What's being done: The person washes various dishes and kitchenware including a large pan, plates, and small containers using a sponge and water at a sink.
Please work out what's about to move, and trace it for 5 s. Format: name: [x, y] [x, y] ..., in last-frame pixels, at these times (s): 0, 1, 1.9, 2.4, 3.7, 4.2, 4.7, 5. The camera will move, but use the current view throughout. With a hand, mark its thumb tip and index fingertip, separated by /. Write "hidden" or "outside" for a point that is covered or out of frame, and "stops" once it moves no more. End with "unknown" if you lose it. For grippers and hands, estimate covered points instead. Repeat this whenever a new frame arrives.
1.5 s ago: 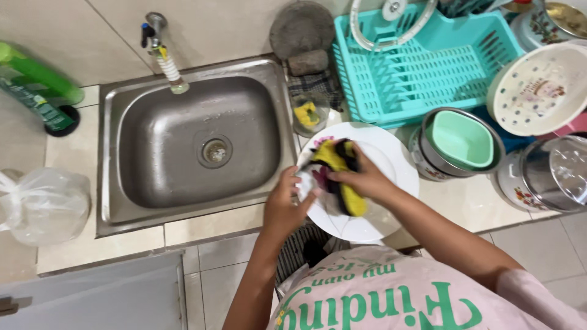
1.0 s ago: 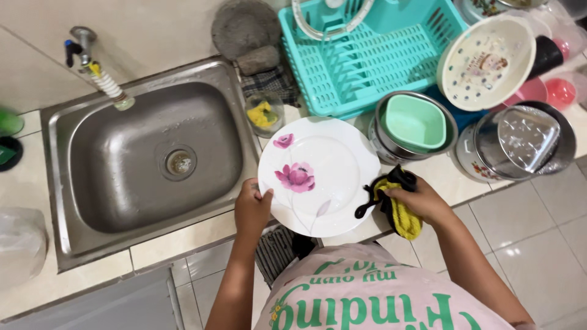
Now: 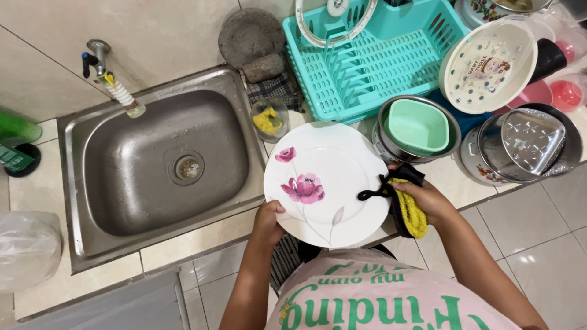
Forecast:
white plate with pink flowers: [327, 184] [278, 163] [322, 150] [339, 135] [305, 128] [306, 134] [280, 129] [284, 122]
yellow and black cloth: [405, 202] [336, 152] [348, 84] [326, 98] [364, 133] [373, 125] [337, 172] [353, 132]
left hand: [282, 208]/[289, 194] [247, 204]/[260, 183] [284, 201]/[289, 178] [304, 186]/[307, 160] [266, 166]/[267, 145] [270, 183]/[270, 157] [252, 187]/[249, 158] [253, 183]/[248, 163]
right hand: [394, 185]/[389, 173] [318, 127]/[305, 97] [332, 70]/[356, 46] [321, 127]/[319, 92] [346, 140]/[346, 121] [354, 130]/[353, 102] [336, 188]/[326, 167] [351, 160]/[343, 136]

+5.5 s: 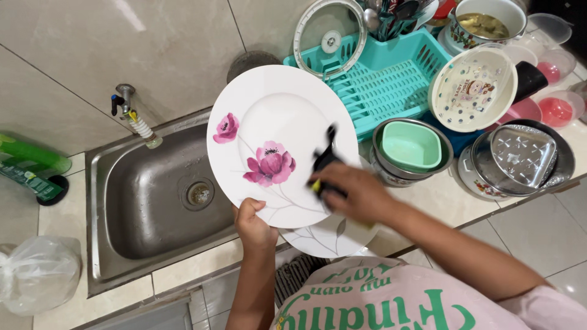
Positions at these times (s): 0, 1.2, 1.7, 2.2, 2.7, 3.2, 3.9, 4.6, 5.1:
white plate with pink flowers: [283, 147] [311, 164] [324, 171] [267, 148] [313, 145] [349, 156] [316, 153] [325, 164] [315, 147]
yellow and black cloth: [328, 176] [356, 119] [307, 111] [363, 167] [395, 193] [455, 181] [408, 120] [322, 101] [300, 169]
left hand: [256, 203]/[251, 185] [281, 219]/[282, 196] [291, 216]/[293, 198] [248, 210]/[251, 193] [280, 205]/[284, 184] [302, 218]/[295, 170] [282, 184]/[286, 180] [291, 194]/[299, 189] [252, 180]/[275, 174]
right hand: [329, 194]/[316, 175] [343, 116]/[348, 93] [303, 134]/[302, 107] [358, 145]/[361, 130] [383, 160]/[359, 150] [434, 141]/[397, 129] [459, 72]/[406, 78] [310, 141]/[313, 120] [295, 211]/[288, 196]

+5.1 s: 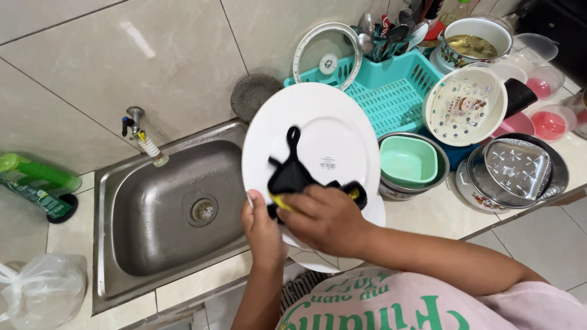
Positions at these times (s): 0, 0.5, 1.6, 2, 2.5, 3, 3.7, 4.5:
white plate with pink flowers: [311, 160] [289, 167] [298, 170] [261, 162] [281, 156] [308, 176] [324, 180] [333, 174]
yellow and black cloth: [295, 182] [350, 150] [307, 179] [344, 171] [320, 198] [354, 138] [342, 123] [307, 157]
left hand: [251, 193]/[273, 187] [227, 210]/[247, 194] [247, 205]/[267, 213] [201, 218]/[219, 197] [220, 206]/[239, 187] [266, 219]/[284, 214] [284, 203]/[298, 201] [280, 192]/[295, 190]
right hand: [292, 222]/[285, 207] [348, 166]/[352, 150] [300, 214]/[299, 196] [334, 188]/[337, 173] [313, 232]/[310, 215] [349, 127]/[355, 114] [331, 150]/[334, 134] [301, 198]/[293, 181]

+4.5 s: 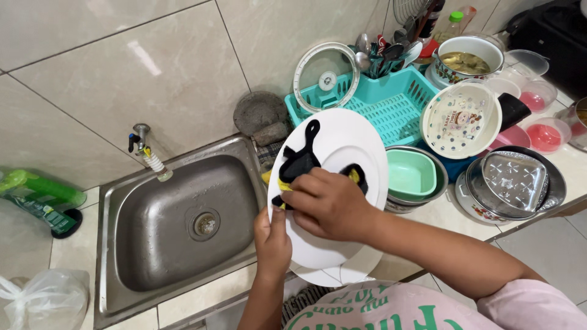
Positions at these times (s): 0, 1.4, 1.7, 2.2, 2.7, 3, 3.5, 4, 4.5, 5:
white plate with pink flowers: [328, 186] [280, 170] [277, 178] [321, 197] [282, 202] [268, 201] [321, 193] [363, 145] [335, 83] [330, 88]
yellow and black cloth: [303, 170] [305, 210] [347, 175] [296, 170] [331, 203] [345, 222] [345, 220] stops
left hand: [277, 205]/[292, 202] [220, 203]/[240, 192] [217, 209]/[237, 196] [267, 205]/[284, 200] [232, 219]/[252, 211] [212, 227]/[229, 214] [260, 212]/[273, 200] [334, 163]/[334, 149] [308, 160]/[310, 151] [293, 206]/[293, 200]
right hand: [297, 209]/[289, 193] [303, 236]/[295, 220] [340, 164]/[344, 149] [289, 201]/[287, 186] [323, 203]/[326, 186] [343, 206]/[344, 194] [350, 253]/[338, 224] [411, 155]/[385, 134] [374, 69]/[359, 61] [348, 68]/[339, 62]

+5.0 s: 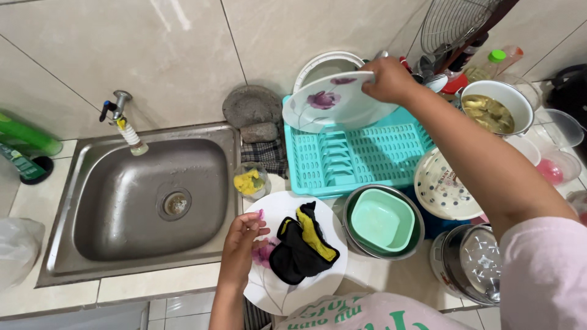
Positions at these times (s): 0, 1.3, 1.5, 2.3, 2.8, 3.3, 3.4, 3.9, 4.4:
white plate with pink flowers: [339, 102] [317, 98] stops
white plate with pink flowers: [290, 252] [286, 249] [288, 254] [279, 264] [231, 223] [242, 221] [256, 222] [278, 226] [284, 233]
yellow and black cloth: [303, 246] [287, 243] [287, 241] [315, 262] [293, 220] [271, 211] [248, 213] [173, 262] [192, 233]
left hand: [256, 224]/[260, 216] [234, 268]/[226, 268] [240, 270]/[238, 267] [225, 282]/[236, 270] [175, 270]/[195, 257] [195, 272]/[205, 265] [203, 275]/[208, 277] [223, 283]/[230, 274] [224, 281]/[235, 267]
right hand: [365, 87]/[356, 77] [280, 271]/[280, 228] [294, 258]/[288, 235] [318, 268]/[323, 246] [306, 216]/[307, 196] [280, 213]/[291, 183] [269, 221]/[272, 188] [219, 267]/[187, 232] [222, 250]/[207, 214]

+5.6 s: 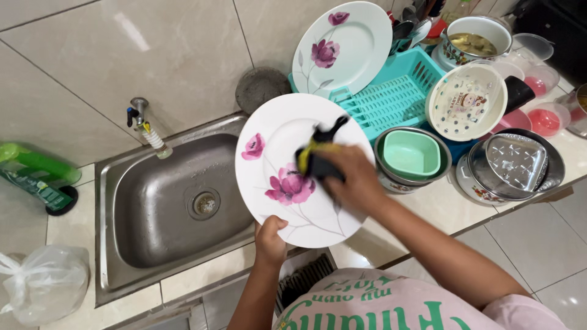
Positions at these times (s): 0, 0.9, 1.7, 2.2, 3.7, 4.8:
white plate with pink flowers: [305, 171] [281, 156] [281, 160] [292, 166] [285, 150] [356, 194]
yellow and black cloth: [319, 158] [321, 189] [324, 198] [315, 224] [350, 181] [428, 177]
left hand: [279, 222]/[284, 214] [272, 219]/[270, 224] [263, 223]/[263, 226] [270, 224]/[272, 222] [272, 213]/[280, 211] [322, 232]/[328, 221]
right hand: [332, 183]/[318, 155] [331, 208]/[319, 178] [336, 214]/[320, 189] [329, 235]/[311, 212] [349, 178]/[346, 168] [425, 163]/[406, 167]

